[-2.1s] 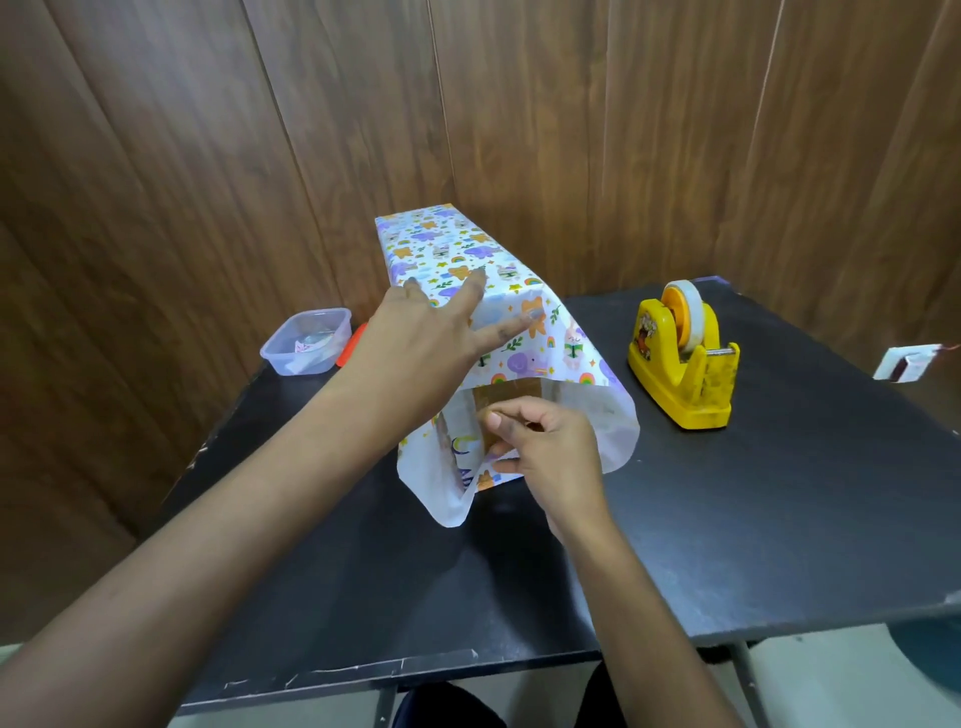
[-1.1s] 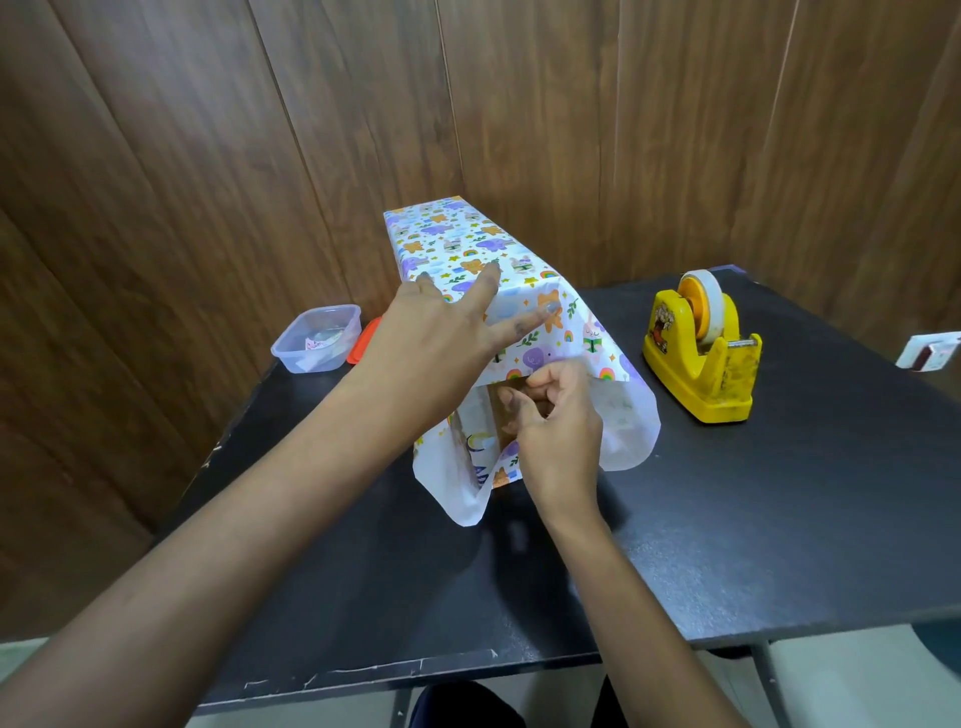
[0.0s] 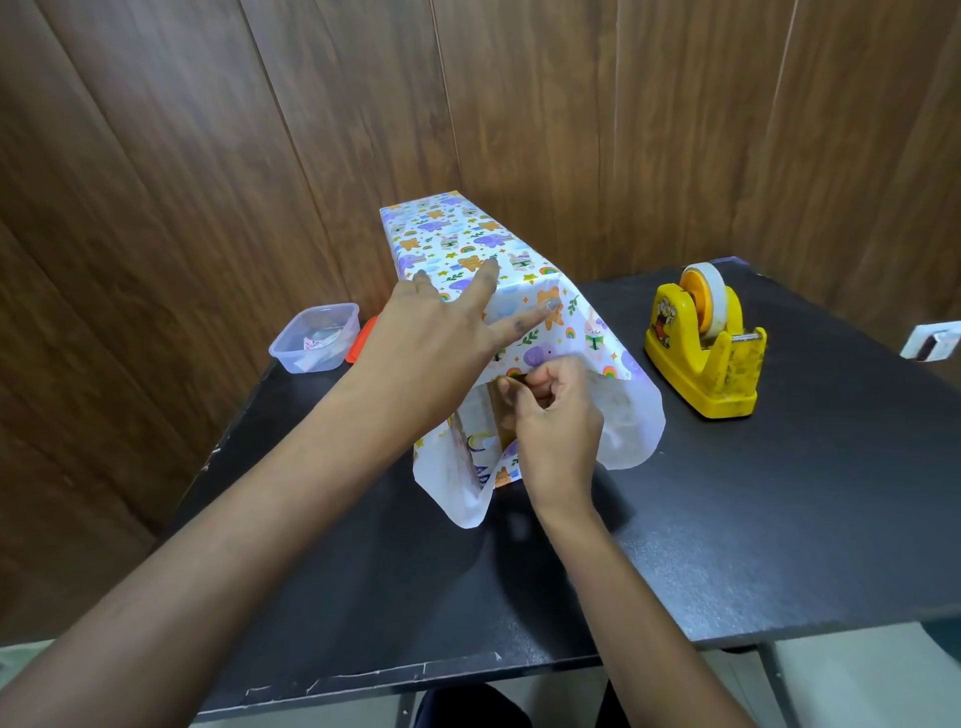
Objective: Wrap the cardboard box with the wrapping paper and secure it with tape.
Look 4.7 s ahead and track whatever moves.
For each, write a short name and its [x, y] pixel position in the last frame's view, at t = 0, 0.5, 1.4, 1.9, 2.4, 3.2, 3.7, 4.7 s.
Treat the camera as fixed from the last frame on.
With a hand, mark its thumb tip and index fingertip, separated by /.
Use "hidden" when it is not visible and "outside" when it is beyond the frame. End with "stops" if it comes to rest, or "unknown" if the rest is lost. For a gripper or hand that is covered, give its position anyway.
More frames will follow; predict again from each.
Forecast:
box in patterned wrapping paper: [503, 330] [504, 329] [493, 334] [494, 339] [459, 358] [516, 385] [514, 367] [515, 362]
left hand: [485, 348]/[565, 292] [476, 345]/[561, 290] [490, 358]/[555, 251] [435, 273]/[428, 254] [351, 339]/[370, 321] [374, 397]/[394, 423] [444, 395]/[460, 411] [467, 418]/[470, 423]
right hand: [511, 377]/[525, 382] [505, 365]/[526, 412] [522, 379]/[552, 423] [588, 392]/[577, 398] [563, 397]/[559, 422] [677, 318]/[669, 376] [601, 331]/[601, 372] [603, 378]/[597, 380]

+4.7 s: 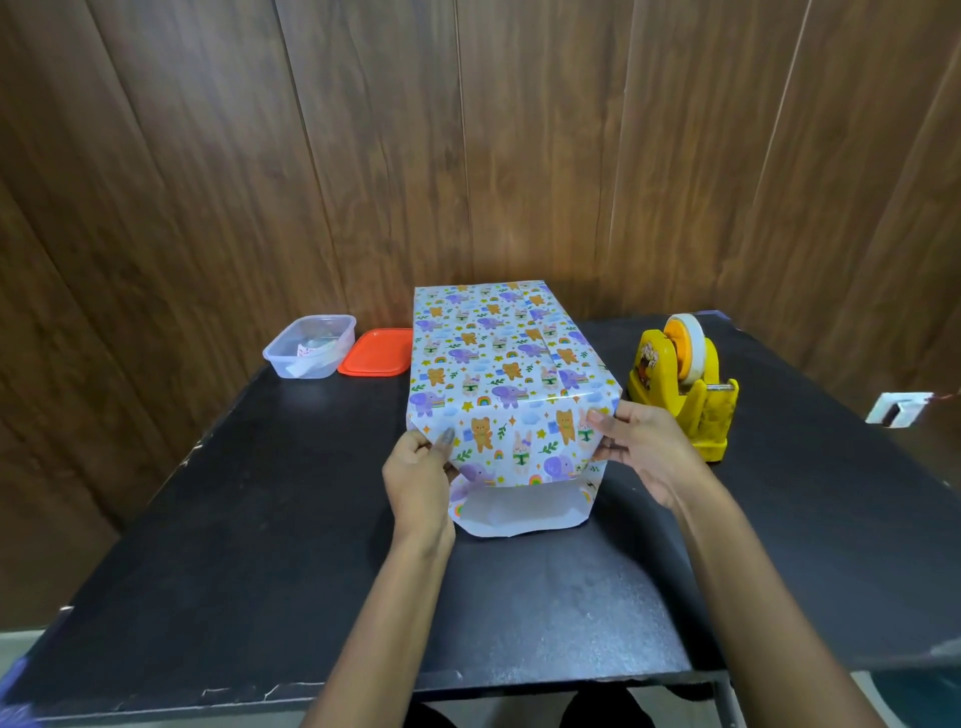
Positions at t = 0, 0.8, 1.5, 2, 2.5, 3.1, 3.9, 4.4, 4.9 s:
left hand: [451, 437]/[454, 442] [465, 452]/[469, 452] [420, 415]/[434, 419] [430, 431]/[439, 426] [402, 404]/[412, 418] [447, 434]/[442, 429] [450, 442]/[413, 442] [505, 426]/[505, 375] [488, 428]/[539, 389]
right hand: [584, 412]/[578, 412] [601, 397]/[592, 426] [612, 381]/[601, 395] [603, 393]/[597, 408] [597, 393]/[596, 403] [575, 424]/[573, 413] [571, 433]/[584, 455] [568, 435]/[579, 457] [570, 428]/[587, 459]

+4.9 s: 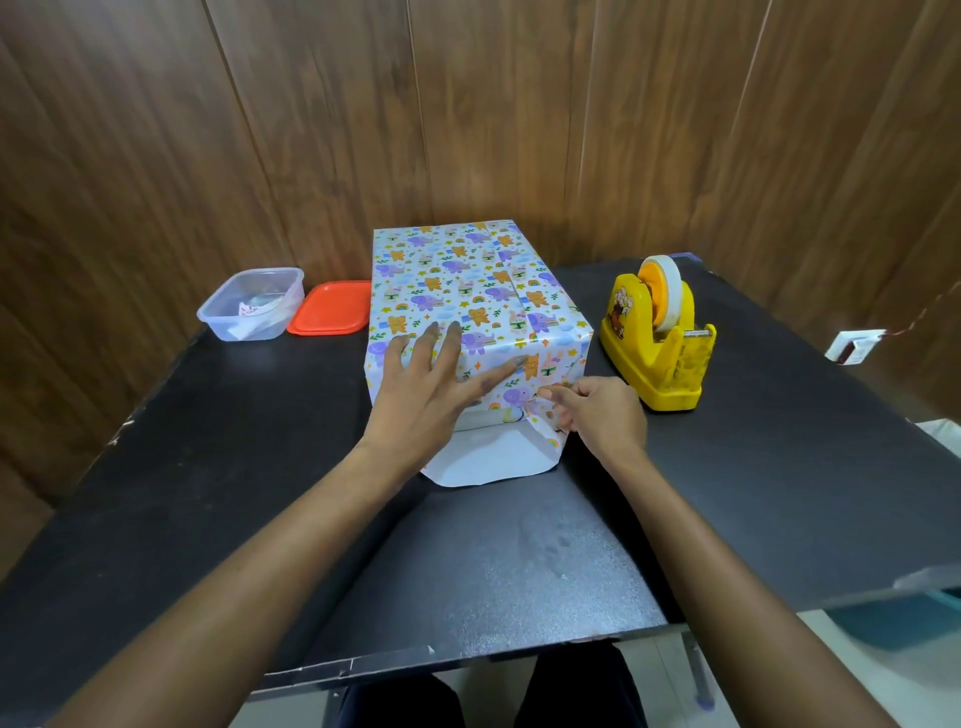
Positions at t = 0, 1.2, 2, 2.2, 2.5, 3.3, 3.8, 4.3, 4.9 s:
piece of clear tape: hidden [696, 337] [564, 398] [560, 401] [555, 407] hidden hidden hidden hidden
piece of clear tape: hidden hidden hidden hidden hidden hidden hidden [697, 338] [677, 381]
left hand: [455, 388]/[508, 344] [460, 397]/[509, 344] [457, 395]/[512, 345] [464, 394]/[514, 346] [459, 394]/[513, 345] [467, 384]/[509, 339] [464, 392]/[508, 334] [463, 393]/[506, 331] [462, 396]/[491, 331]
right hand: [542, 384]/[561, 415] [693, 342]/[691, 351] [583, 400]/[568, 403] [583, 404]/[568, 378] [565, 395]/[574, 391] [557, 385]/[582, 400] [684, 313]/[696, 335] [696, 338]/[693, 356] [676, 377]/[670, 376]

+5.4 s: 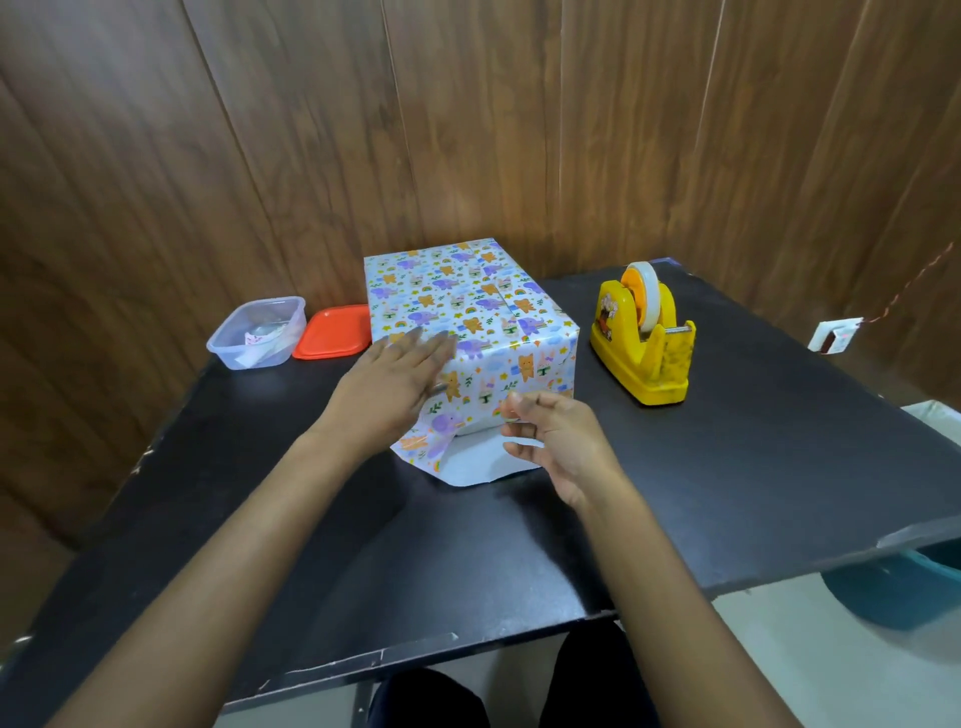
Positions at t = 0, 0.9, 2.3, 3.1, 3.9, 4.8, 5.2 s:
piece of clear tape: [509, 413] [454, 434] [415, 428] hidden hidden hidden hidden
left hand: [447, 376]/[451, 331] [429, 412]/[422, 363] [418, 399]/[436, 340] [415, 399]/[436, 339] [416, 407]/[434, 346] [382, 345]/[390, 347] [448, 373]/[464, 361]
right hand: [506, 393]/[504, 406] [459, 423]/[454, 429] [419, 417]/[408, 416] [417, 417]/[404, 420] [426, 405]/[440, 411] [579, 364]/[565, 391] [521, 223]/[493, 275]

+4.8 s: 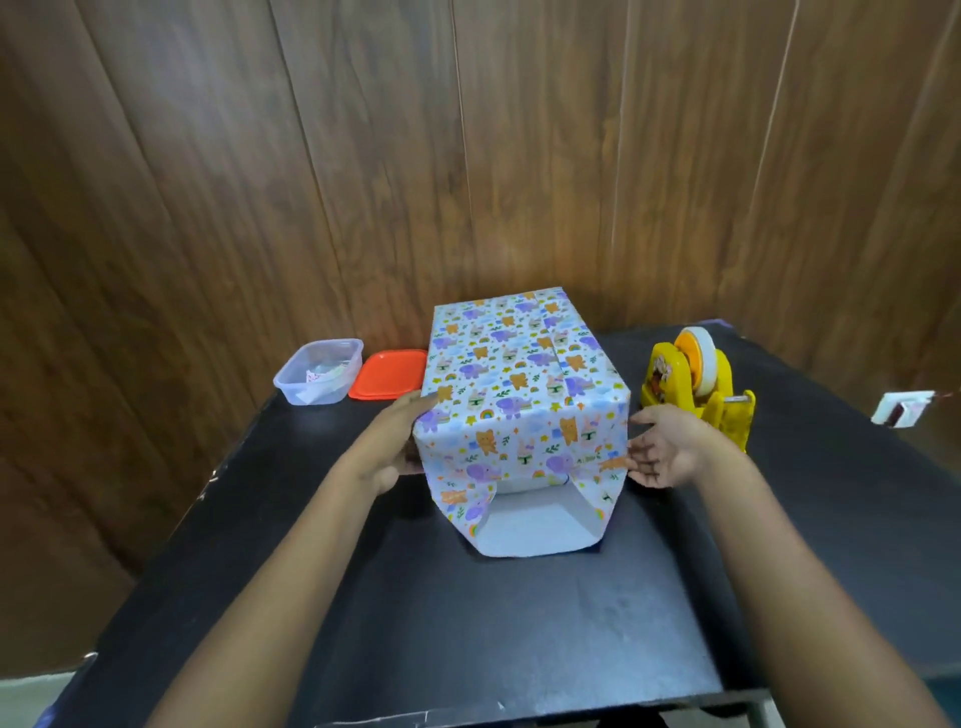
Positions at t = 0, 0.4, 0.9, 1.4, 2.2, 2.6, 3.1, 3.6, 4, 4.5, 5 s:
box in patterned wrapping paper: [518, 399] [535, 393] [492, 422] [532, 408] [535, 402] [536, 401] [537, 399] [536, 394] [534, 391] [536, 385] [535, 382]
left hand: [441, 392]/[447, 394] [505, 424]/[521, 414] [391, 438]/[419, 466] [464, 386]/[461, 395] [469, 430]/[471, 448] [468, 435]/[469, 447] [483, 457]/[478, 465] [483, 470]/[482, 492] [491, 478]/[457, 466] [473, 450]/[543, 401] [502, 448]/[584, 424]
right hand: [632, 423]/[617, 449] [591, 292]/[558, 336] [580, 381]/[580, 390] [614, 396]/[630, 399] [635, 388]/[624, 411] [637, 394]/[622, 411] [615, 438]/[610, 441] [606, 452]/[601, 457] [604, 444]/[603, 465] [602, 439]/[611, 458] [601, 434]/[628, 469]

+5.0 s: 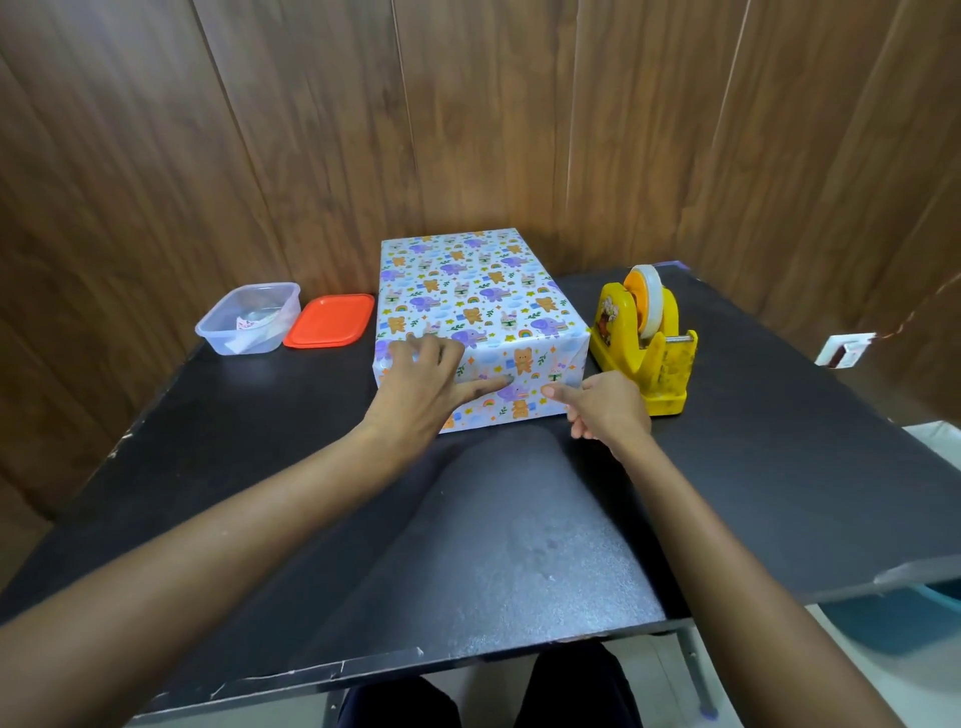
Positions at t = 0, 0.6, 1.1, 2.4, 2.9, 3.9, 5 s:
piece of clear tape: hidden hidden [677, 342] [562, 383] [560, 380] hidden hidden
left hand: [438, 398]/[522, 370] [441, 395]/[523, 370] [442, 393]/[523, 370] [442, 396]/[522, 375] [445, 390]/[523, 369] [409, 397]/[490, 342] [428, 409]/[436, 345]
right hand: [543, 381]/[568, 416] [662, 320]/[673, 328] [676, 344]/[673, 353] [565, 376]/[568, 388] [556, 369]/[595, 390] [662, 310]/[680, 309] [584, 390]/[586, 395]

